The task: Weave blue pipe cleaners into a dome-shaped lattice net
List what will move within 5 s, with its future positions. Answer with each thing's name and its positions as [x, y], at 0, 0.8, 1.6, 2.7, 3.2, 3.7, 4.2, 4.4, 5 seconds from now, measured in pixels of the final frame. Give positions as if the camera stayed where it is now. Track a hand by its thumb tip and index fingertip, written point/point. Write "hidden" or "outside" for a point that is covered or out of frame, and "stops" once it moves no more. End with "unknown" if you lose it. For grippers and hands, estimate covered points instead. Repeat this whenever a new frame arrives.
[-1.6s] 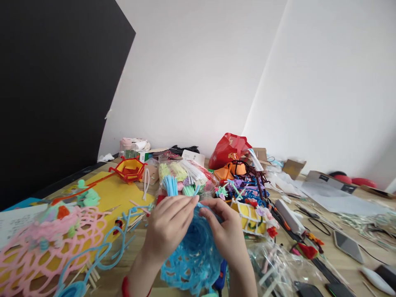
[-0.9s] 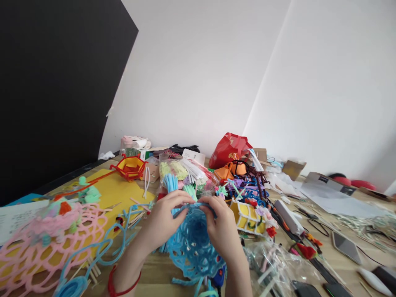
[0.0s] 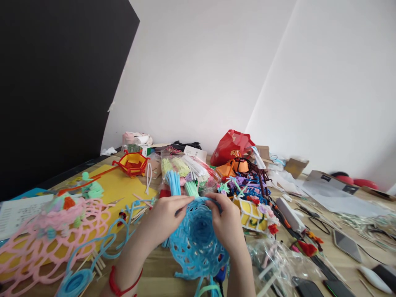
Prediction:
blue pipe cleaner lattice dome: [199, 237] [201, 237] [202, 241] [198, 236] [193, 237] [194, 238] [190, 193] [192, 189] [237, 186]
left hand: [186, 206]/[198, 200] [183, 210]/[192, 210] [181, 216]/[201, 217] [186, 204]/[190, 206] [183, 201]/[185, 204] [190, 204]/[193, 204] [187, 197]/[197, 189] [204, 219]/[223, 204] [192, 214]/[199, 209]
right hand: [211, 202]/[204, 198] [211, 203]/[204, 199] [212, 204]/[205, 200] [206, 204]/[200, 203] [203, 206]/[198, 204] [208, 204]/[203, 202] [209, 188]/[191, 194] [216, 188]/[206, 188] [258, 195]/[254, 184]

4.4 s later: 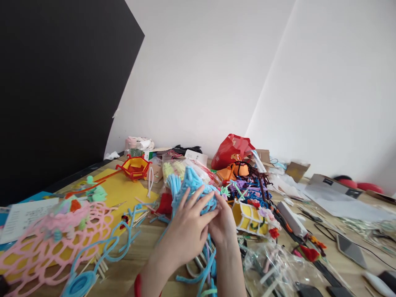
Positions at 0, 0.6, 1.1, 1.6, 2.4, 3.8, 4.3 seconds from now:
blue pipe cleaner lattice dome: [193, 191] [237, 189] [189, 217] [186, 234] [176, 254] [176, 247] [180, 238]
left hand: [205, 221]/[223, 207] [194, 216]/[200, 212] [161, 242]/[166, 245] [164, 250]/[162, 247] [162, 241]/[167, 237] [163, 240]/[164, 234] [167, 245]/[167, 242]
right hand: [216, 191]/[207, 191] [257, 198]/[252, 186] [211, 212]/[204, 207] [205, 236]/[199, 230] [189, 252]/[186, 239] [191, 248]/[198, 247] [194, 244]/[199, 236]

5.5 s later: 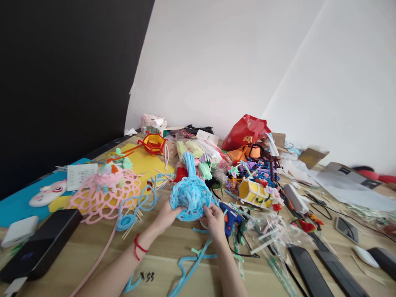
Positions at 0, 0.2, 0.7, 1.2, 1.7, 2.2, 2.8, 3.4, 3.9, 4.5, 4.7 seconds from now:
blue pipe cleaner lattice dome: [191, 199] [190, 199] [193, 205] [187, 206] [190, 203] [190, 203] [188, 199] [190, 200] stops
left hand: [188, 206]/[185, 193] [186, 208]/[182, 192] [183, 208]/[183, 193] [178, 198]/[176, 191] [180, 200]/[180, 188] [179, 202]/[180, 195] [177, 199]/[178, 196] [183, 208]/[181, 198] stops
right hand: [204, 206]/[203, 208] [203, 207]/[202, 204] [207, 205]/[207, 201] [203, 210]/[199, 204] [201, 209]/[208, 215] [203, 209]/[202, 209] [200, 209]/[202, 207] [201, 208]/[205, 211] [202, 208]/[207, 206] [207, 207]/[210, 208] [207, 206]/[211, 204]

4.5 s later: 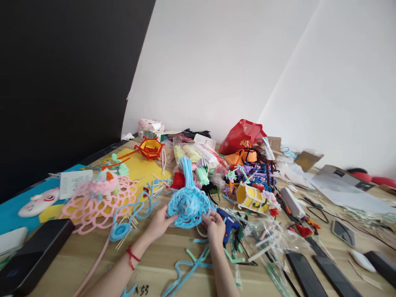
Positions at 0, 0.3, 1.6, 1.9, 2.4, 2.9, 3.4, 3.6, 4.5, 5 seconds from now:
blue pipe cleaner lattice dome: [189, 206] [189, 206] [190, 210] [190, 209] [189, 208] [188, 207] [184, 209] [183, 208] [183, 210] [185, 224]
right hand: [204, 213]/[208, 213] [204, 212]/[208, 209] [207, 213]/[206, 213] [208, 212]/[204, 212] [211, 208]/[203, 213] [197, 216]/[198, 217] unknown

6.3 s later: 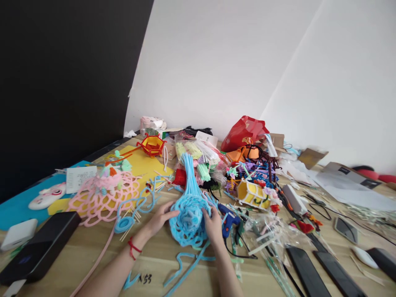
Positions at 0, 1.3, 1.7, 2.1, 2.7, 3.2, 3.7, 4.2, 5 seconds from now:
blue pipe cleaner lattice dome: [189, 220] [187, 207] [187, 213] [190, 210] [188, 216] [187, 218] [186, 221] [191, 210] [187, 216]
right hand: [203, 208]/[203, 210] [197, 211]/[197, 202] [195, 213]/[192, 206] [195, 215]/[197, 202] [197, 215]/[197, 207] [195, 218]/[194, 209] [195, 219]/[193, 208] [201, 210]/[200, 203] [198, 212]/[195, 207]

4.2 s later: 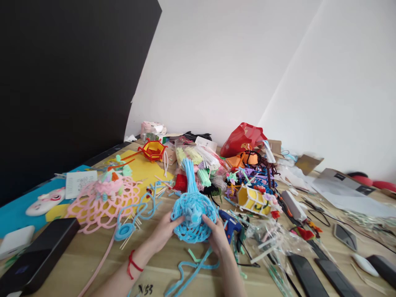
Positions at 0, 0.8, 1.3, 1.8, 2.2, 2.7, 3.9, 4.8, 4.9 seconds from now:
blue pipe cleaner lattice dome: [193, 217] [189, 223] [185, 231] [189, 228] [195, 220] [190, 217] [191, 221] [185, 229] [186, 224]
left hand: [186, 217]/[187, 210] [182, 216]/[182, 210] [181, 214]/[179, 211] [181, 216]/[181, 213] [185, 222]/[184, 222] [174, 214]/[179, 211] [179, 211]/[180, 198] [177, 213]/[180, 213] [177, 212]/[179, 210]
right hand: [203, 217]/[201, 210] [200, 219]/[197, 214] [196, 222]/[193, 217] [201, 216]/[198, 214] [208, 213]/[205, 208] [206, 217]/[204, 211] [204, 218]/[201, 207] [207, 212]/[198, 210] [207, 213]/[197, 211]

